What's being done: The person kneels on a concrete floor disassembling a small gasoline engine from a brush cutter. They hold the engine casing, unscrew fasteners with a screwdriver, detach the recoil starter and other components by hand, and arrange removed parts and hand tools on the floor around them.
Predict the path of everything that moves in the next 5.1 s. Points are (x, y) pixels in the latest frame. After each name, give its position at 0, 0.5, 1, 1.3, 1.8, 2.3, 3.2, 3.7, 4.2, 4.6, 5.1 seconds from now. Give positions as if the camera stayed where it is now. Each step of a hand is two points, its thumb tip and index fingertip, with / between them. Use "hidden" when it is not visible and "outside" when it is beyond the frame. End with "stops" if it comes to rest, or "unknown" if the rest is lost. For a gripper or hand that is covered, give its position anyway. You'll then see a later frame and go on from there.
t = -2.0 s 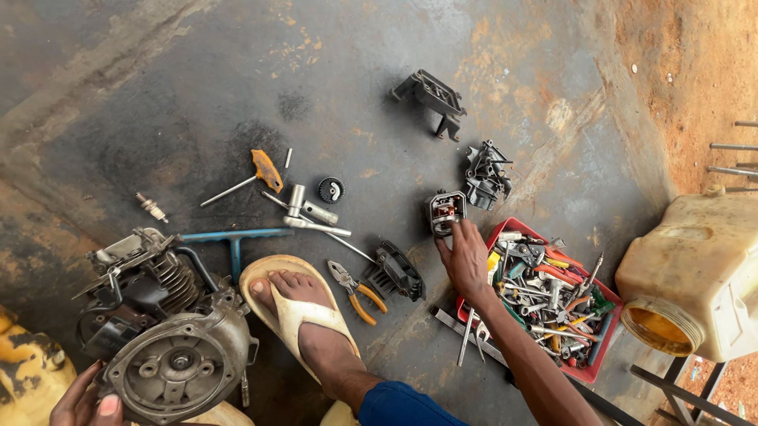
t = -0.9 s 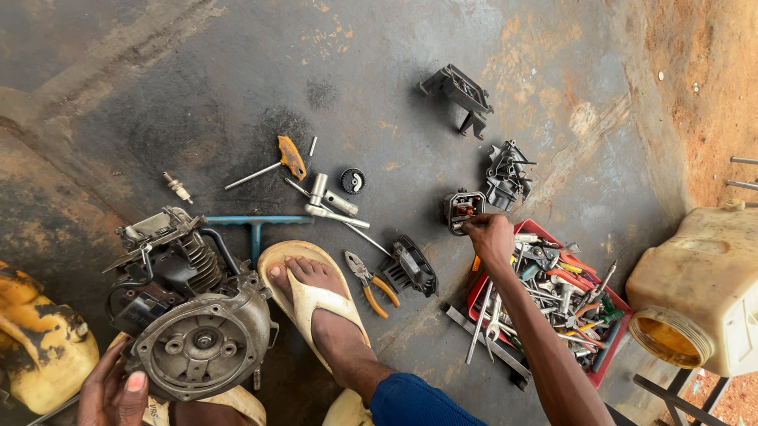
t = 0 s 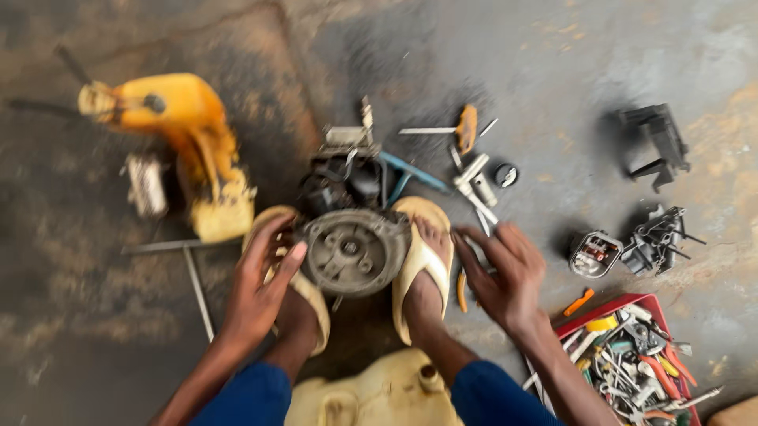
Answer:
orange T-handle screwdriver: (456, 129) (456, 129) (456, 129) (456, 129) (456, 129) (456, 129) (456, 129) (456, 129) (456, 129) (452, 125) (499, 170)
small gasoline engine block: (351, 222) (340, 220) (329, 217) (321, 218) (313, 217) (298, 219) (282, 221) (297, 220) (314, 217) (303, 218) (315, 215)
left hand: (299, 252)/(291, 219) (293, 252)/(287, 221) (285, 249)/(281, 221) (280, 251)/(276, 222) (271, 252)/(266, 219) (263, 253)/(263, 216) (252, 255)/(252, 216) (260, 256)/(260, 216) (276, 254)/(272, 213) (274, 260)/(266, 224) (378, 235)/(374, 221)
right hand: (460, 244)/(464, 231) (403, 232)/(405, 222) (404, 237)/(386, 222) (389, 235)/(387, 225) (400, 236)/(410, 212) (352, 334)/(326, 310) (323, 331)/(298, 311) (332, 325)/(318, 311) (327, 314)/(338, 311) (429, 148)/(424, 109) (441, 191)/(434, 156)

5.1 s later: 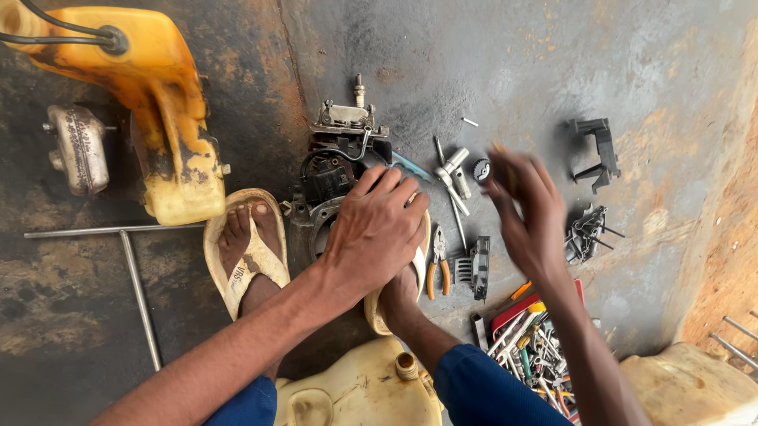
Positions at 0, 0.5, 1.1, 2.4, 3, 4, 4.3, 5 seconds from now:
orange T-handle screwdriver: (499, 168) (502, 231) (478, 233) (460, 242) (461, 231) (446, 243) (424, 232) (441, 242)
small gasoline engine block: (346, 201) (353, 202) (350, 202) (345, 199) (352, 197) (395, 192) (385, 200) (364, 198)
left hand: (419, 225)/(414, 211) (428, 227)/(422, 211) (424, 226)/(421, 209) (450, 241)/(446, 230) (432, 239)/(457, 230) (456, 234)/(469, 220) (455, 234)/(467, 220) (431, 229)/(449, 217)
right hand: (490, 184)/(491, 149) (504, 247)/(524, 217) (492, 241)/(493, 226) (466, 266)/(466, 220) (460, 258)/(473, 178) (500, 272)/(480, 197) (465, 264)/(475, 198) (471, 260)/(485, 209)

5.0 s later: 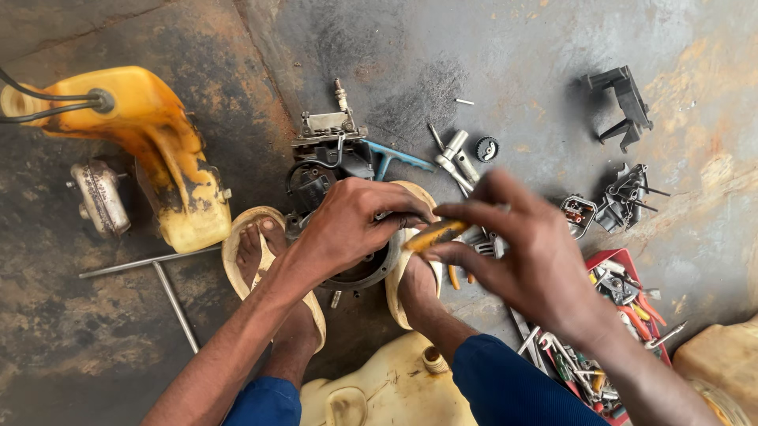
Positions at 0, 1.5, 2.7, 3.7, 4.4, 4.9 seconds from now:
orange T-handle screwdriver: (432, 234) (438, 233) (429, 238) (445, 228) (451, 217) (438, 229)
right hand: (433, 255)/(436, 201) (442, 270)/(421, 197) (429, 261)/(413, 213) (441, 233)/(434, 173) (448, 221)/(453, 170) (430, 232)/(426, 186)

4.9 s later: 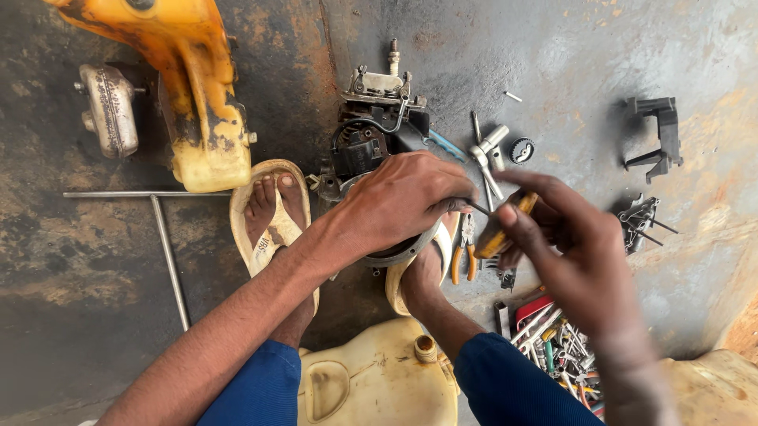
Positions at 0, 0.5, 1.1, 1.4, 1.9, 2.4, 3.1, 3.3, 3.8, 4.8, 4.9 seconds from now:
orange T-handle screwdriver: (500, 222) (496, 231) (505, 197) (492, 221) (486, 220) (452, 198) (457, 221) (463, 243) (455, 236) (405, 314) (404, 314)
small gasoline engine block: (381, 175) (380, 174) (379, 173) (378, 174) (376, 173) (375, 172) (376, 190) (376, 199) (369, 183) stops
left hand: (465, 211)/(468, 198) (460, 210)/(467, 197) (459, 203)/(471, 194) (454, 200)/(470, 196) (451, 195)/(467, 195) (414, 191)/(450, 157) (404, 198)/(422, 164) (405, 202)/(421, 171) (401, 202)/(406, 159) stops
right hand: (493, 224)/(494, 175) (495, 257)/(496, 209) (507, 213)/(517, 188) (488, 237)/(492, 180) (462, 252)/(469, 163) (496, 233)/(486, 208) (464, 196)/(481, 232) (471, 198)/(479, 232) (445, 222)/(466, 233) (419, 333)/(385, 293) (420, 332)/(386, 293)

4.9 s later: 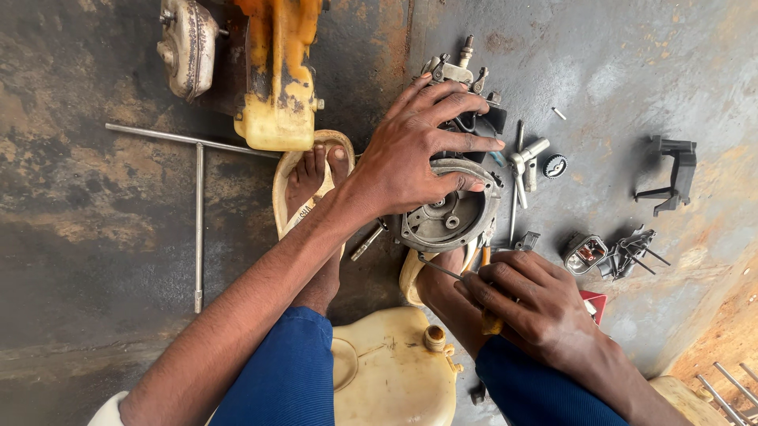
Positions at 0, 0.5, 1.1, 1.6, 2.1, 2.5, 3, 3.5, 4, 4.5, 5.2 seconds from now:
orange T-handle screwdriver: (476, 298) (443, 286) (455, 316) (450, 327) (450, 326) (444, 338) (448, 315) (469, 314) (451, 340) (451, 338) (464, 315)
right hand: (485, 317)/(464, 275) (454, 347)/(438, 308) (468, 338)/(460, 281) (472, 348)/(456, 309) (455, 344)/(452, 285) (456, 356)/(450, 309) (456, 348)/(450, 282) (464, 345)/(456, 281) (459, 365)/(447, 311) (463, 358)/(452, 312) (468, 353)/(446, 305)

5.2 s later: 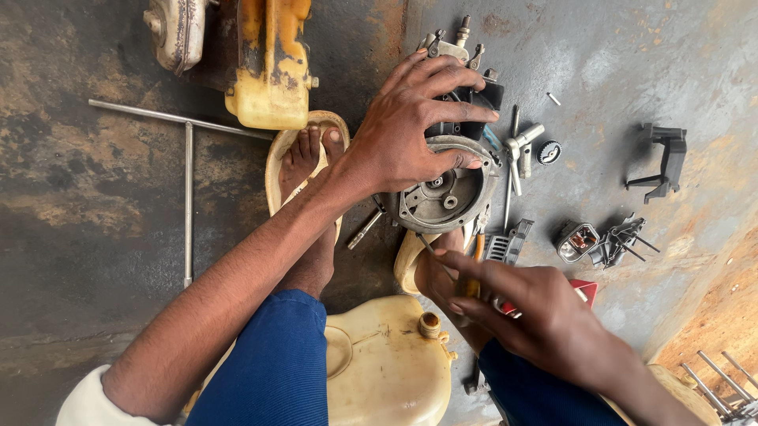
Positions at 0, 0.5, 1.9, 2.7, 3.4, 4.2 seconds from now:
orange T-handle screwdriver: (464, 282) (451, 282) (454, 294) (454, 289) (458, 295) (462, 288)
right hand: (468, 320)/(446, 271) (470, 327)/(445, 286) (465, 315)/(458, 275) (462, 314)/(452, 259) (465, 320)/(449, 264) (471, 317)/(462, 291)

